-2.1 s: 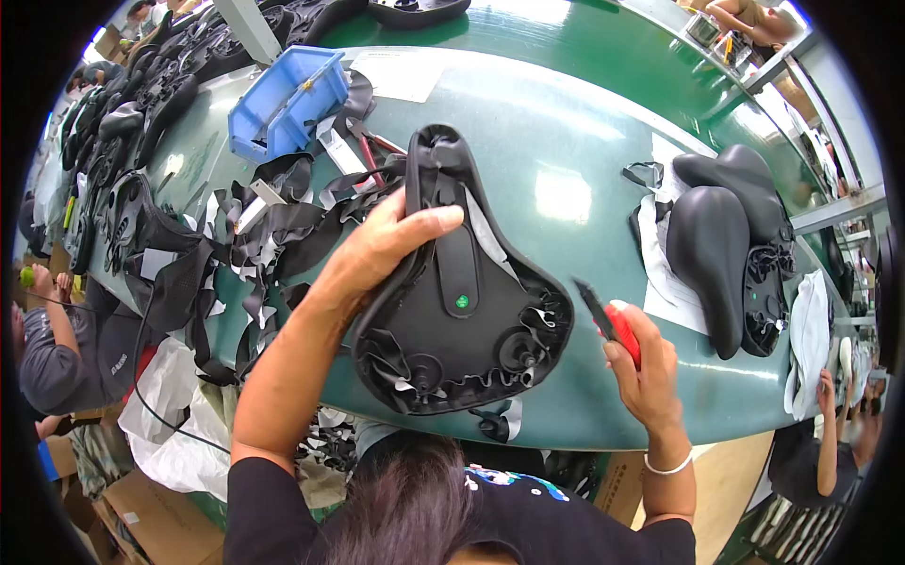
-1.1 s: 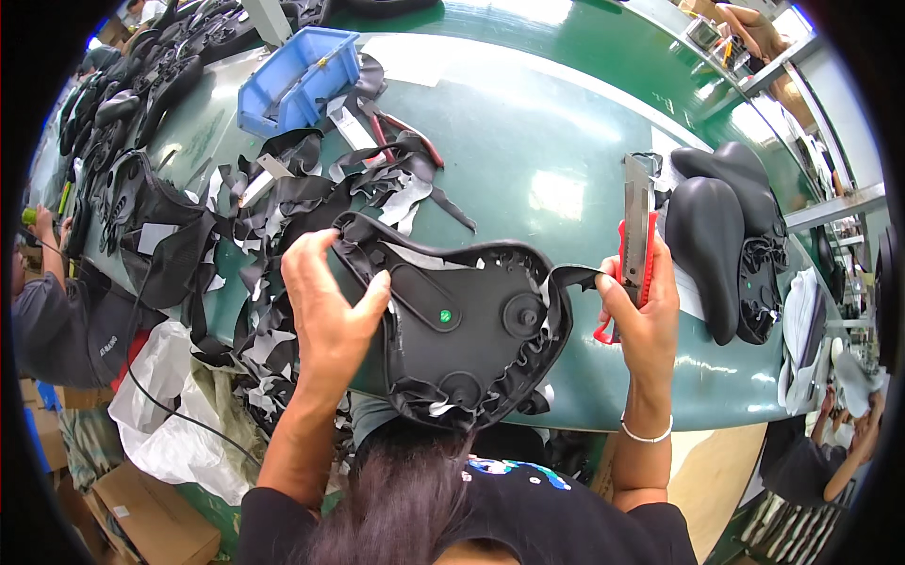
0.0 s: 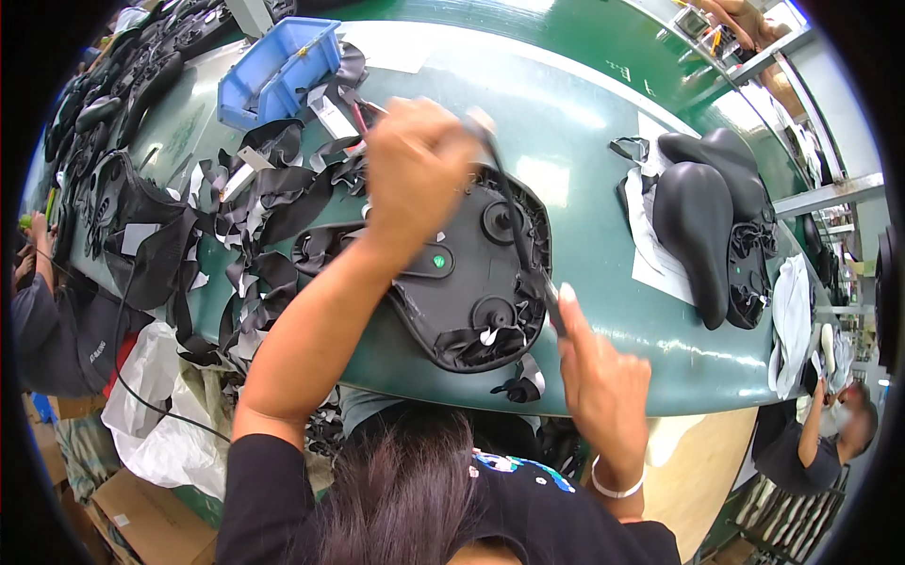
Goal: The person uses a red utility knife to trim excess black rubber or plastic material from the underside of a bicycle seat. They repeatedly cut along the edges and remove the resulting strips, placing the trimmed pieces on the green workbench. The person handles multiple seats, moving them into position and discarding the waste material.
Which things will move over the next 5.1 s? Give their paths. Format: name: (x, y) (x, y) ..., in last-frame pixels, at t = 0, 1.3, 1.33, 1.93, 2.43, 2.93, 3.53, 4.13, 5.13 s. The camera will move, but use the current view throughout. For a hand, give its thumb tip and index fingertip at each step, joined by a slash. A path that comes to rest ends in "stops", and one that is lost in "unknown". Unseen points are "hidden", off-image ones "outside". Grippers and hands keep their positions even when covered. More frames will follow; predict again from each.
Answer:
red utility knife: (556, 311) (577, 357) (576, 365) (723, 358) (697, 314) (715, 324) (603, 287) (555, 278) (555, 338)
black bicycle seat: (450, 268) (480, 334) (486, 339) (543, 321) (492, 16) (492, 16) (492, 16) (492, 16) hidden
black bicycle seat: (694, 229) (694, 229) (694, 229) (694, 229) (670, 232) (537, 219) (454, 261) (432, 319) (442, 314)
black trim strip: (502, 177) (500, 192) (486, 188) (463, 220) hidden hidden hidden hidden hidden
left hand: (474, 137)/(463, 150) (412, 23)/(404, 47) (361, 27)/(355, 56) (483, 217)/(465, 220) (563, 294)/(590, 237) (516, 168)/(503, 137) (479, 171)/(457, 170) (381, 240)/(363, 225) (333, 132)/(338, 198)
right hand: (572, 348)/(566, 295) (584, 399)/(595, 346) (580, 406)/(594, 355) (706, 350)/(719, 338) (680, 330)/(666, 292) (705, 321)/(705, 292) (600, 311)/(573, 269) (552, 308)/(593, 246) (569, 379)/(565, 324)

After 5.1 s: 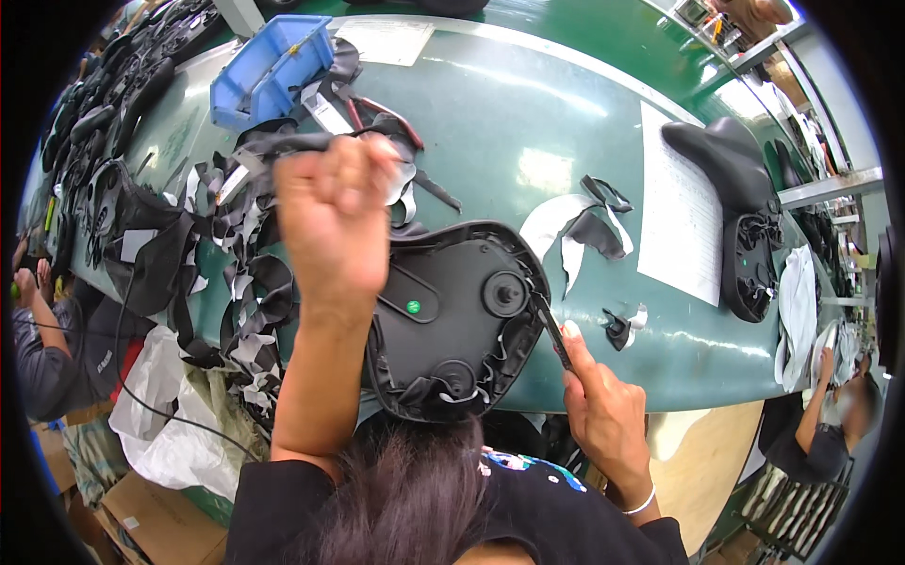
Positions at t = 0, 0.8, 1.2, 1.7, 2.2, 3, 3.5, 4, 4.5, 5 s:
red utility knife: (557, 336) (532, 265) (571, 268) (573, 282) (595, 254) (568, 348) (556, 336) (570, 264) (604, 336) (590, 399)
black bicycle seat: (441, 314) (458, 322) (453, 344) (445, 339) (452, 338) (455, 339) (466, 324) (499, 338) (494, 362) outside
black trim strip: hidden hidden hidden hidden (550, 278) (519, 277) (506, 257) (409, 271) (509, 290) (413, 186)
left hand: (322, 134)/(330, 201) (448, 237)/(424, 239) (496, 271)/(503, 244) (516, 241)/(491, 253) (508, 241)/(500, 227) (529, 251)/(484, 272) (510, 219)/(476, 248) (386, 210)/(446, 242) (507, 303)/(485, 273) (228, 99)/(274, 147)
right hand: (571, 377)/(567, 322) (537, 310)/(556, 248) (543, 308)/(562, 263) (545, 306)/(588, 260) (570, 293)/(570, 244) (577, 381)/(580, 326) (579, 378)/(574, 323) (607, 285)/(568, 250) (620, 363)/(600, 318) (583, 428)/(605, 377)

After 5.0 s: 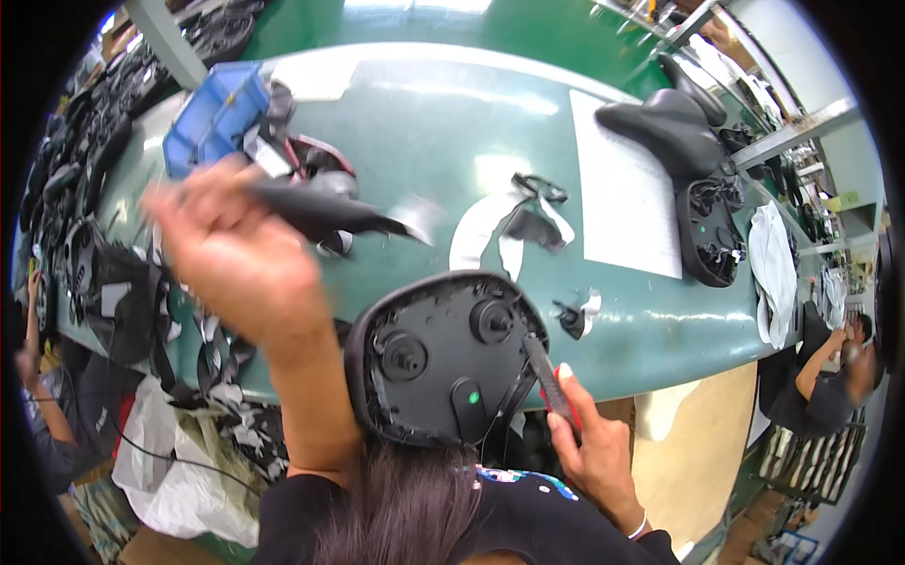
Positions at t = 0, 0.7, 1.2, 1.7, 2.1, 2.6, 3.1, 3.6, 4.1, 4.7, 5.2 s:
red utility knife: (554, 390) (719, 164) (702, 111) (613, 48) (505, 305) (567, 254) (567, 266) (519, 223) (524, 318) (526, 350) (520, 270)
black bicycle seat: hidden (703, 78) (667, 82) (606, 36) (457, 186) (430, 216) (395, 274) (386, 304) (406, 291) (410, 323) (397, 322)
left hand: (172, 162)/(213, 197) (511, 219)/(512, 199) (481, 180)/(466, 172) (484, 140)/(471, 131) (414, 130)/(430, 140) (435, 162)/(435, 160) (360, 232)/(355, 213) (468, 250)/(447, 246) (313, 158)/(345, 158) (398, 243)/(380, 251) (377, 242)/(361, 239)
right hand: (553, 420)/(566, 366) (703, 161)/(710, 155) (697, 99)/(702, 103) (613, 65)/(609, 54) (519, 314)/(507, 266) (577, 277)/(542, 234) (527, 299)/(558, 237) (504, 260)/(519, 192) (544, 351)/(532, 297) (545, 387)/(535, 332) (499, 301)/(507, 238)

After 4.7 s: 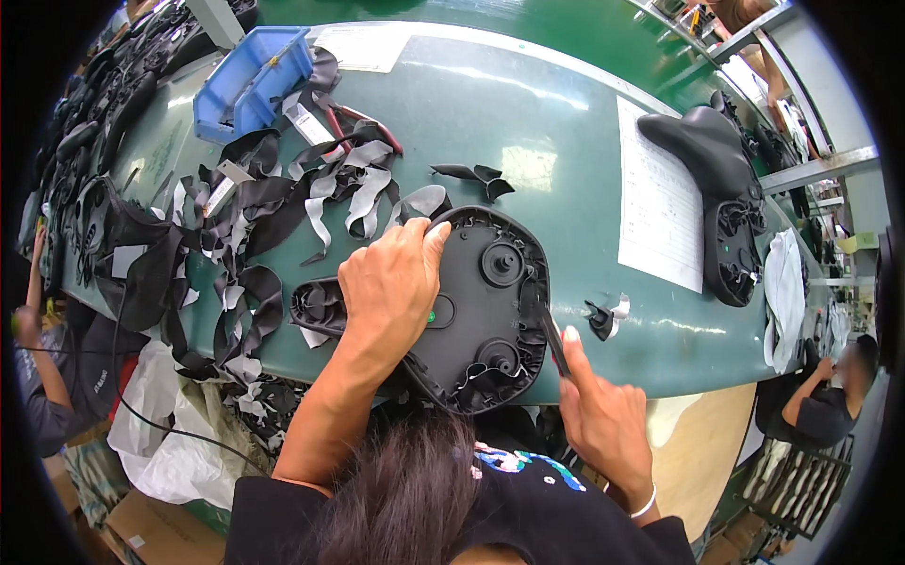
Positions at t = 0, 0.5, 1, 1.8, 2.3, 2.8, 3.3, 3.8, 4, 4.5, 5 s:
red utility knife: (557, 346) (564, 267) (588, 283) (575, 288) (588, 352) (708, 202) (657, 45) (666, 39) (624, 60) (592, 88) (601, 254)
black bicycle seat: (455, 311) (444, 307) (458, 278) (471, 331) (487, 340) (483, 158) outside stops
black bicycle seat: hidden hidden hidden hidden hidden (703, 69) (675, 82) (627, 50) (627, 50) (539, 25) (443, 232)
black trim strip: hidden hidden hidden (369, 231) (523, 242) hidden hidden hidden hidden hidden hidden
left hand: (442, 226)/(421, 231) (422, 223)/(401, 218) (530, 250)/(512, 247) (251, 150)/(276, 176) (471, 100)/(455, 166) (408, 125)/(416, 149) (521, 182)/(505, 179) (532, 172)/(521, 169) (536, 184)/(526, 182) (521, 129)/(494, 86) (383, 178)/(403, 171)
right hand: (571, 384)/(568, 329) (540, 296)/(554, 234) (587, 306)/(596, 253) (613, 320)/(582, 283) (597, 386)/(599, 340) (673, 206)/(685, 197) (648, 53)/(655, 50) (646, 36)/(653, 28) (614, 61)/(625, 56) (573, 70)/(560, 60) (595, 260)/(594, 232)

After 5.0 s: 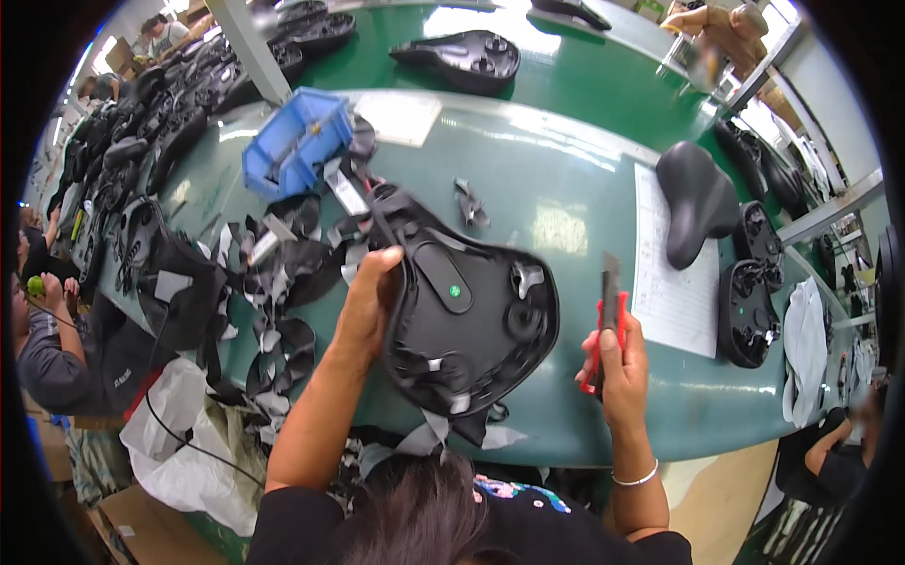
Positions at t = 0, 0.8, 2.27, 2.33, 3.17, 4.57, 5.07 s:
red utility knife: (607, 325) (541, 421) (556, 330) (548, 335) (576, 374) (672, 143) (634, 92)
black bicycle seat: (460, 304) (436, 347) (457, 352) (453, 347) (475, 390) (489, 17) (489, 17)
black trim strip: hidden hidden (498, 286) (490, 257) (451, 300) hidden hidden
left hand: (407, 253)/(426, 245) (406, 283)/(403, 264) (491, 269)/(487, 251) (480, 243)/(467, 237) (419, 293)/(414, 277) (526, 312)/(531, 305) (519, 251)/(513, 256)
right hand: (599, 331)/(601, 303) (543, 440)/(555, 394) (575, 361)/(567, 310) (566, 379)/(560, 330) (607, 403)/(577, 360) (652, 149)/(658, 143) (618, 87)/(628, 87)

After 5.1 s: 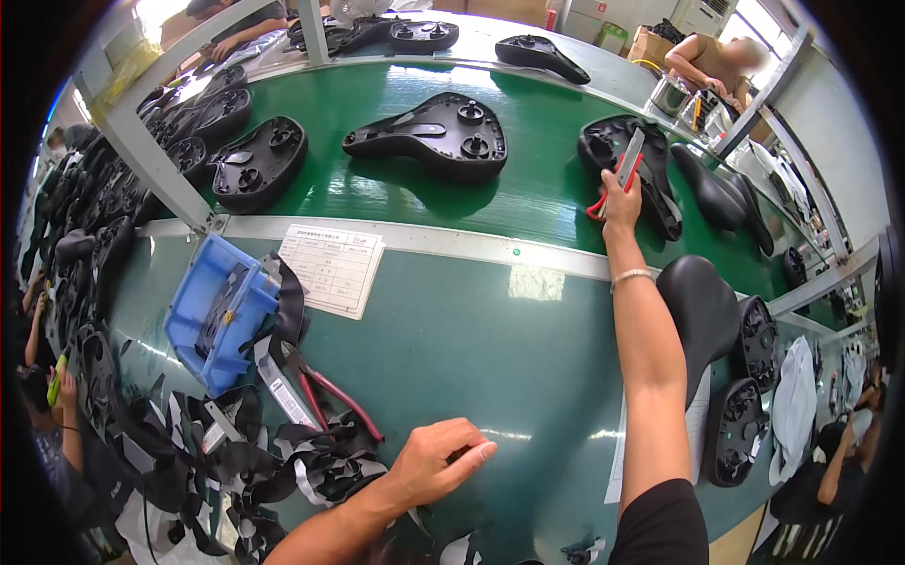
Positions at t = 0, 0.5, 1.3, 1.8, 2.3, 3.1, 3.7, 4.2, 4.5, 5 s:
red utility knife: (621, 175) (557, 470) (542, 550) (514, 510) outside outside (529, 512) outside outside outside
black bicycle seat: (629, 162) (470, 507) outside outside outside outside outside outside outside outside
black trim strip: hidden hidden hidden hidden (440, 552) (305, 554) (375, 502) (413, 539) (495, 558) (424, 504)
left hand: (487, 448)/(481, 448) (390, 389)/(445, 409) (420, 535)/(430, 484) outside/(339, 513) (451, 553)/(426, 549) outside (346, 506)/(393, 495) (400, 551)/(391, 519) (488, 523)/(495, 529) (457, 557)/(443, 513)
right hand: (602, 171)/(613, 167) (545, 491)/(547, 456) outside/(544, 547) (512, 528)/(532, 488) outside outside/(514, 557) (559, 520)/(528, 503) outside/(551, 558) outside outside/(581, 554)

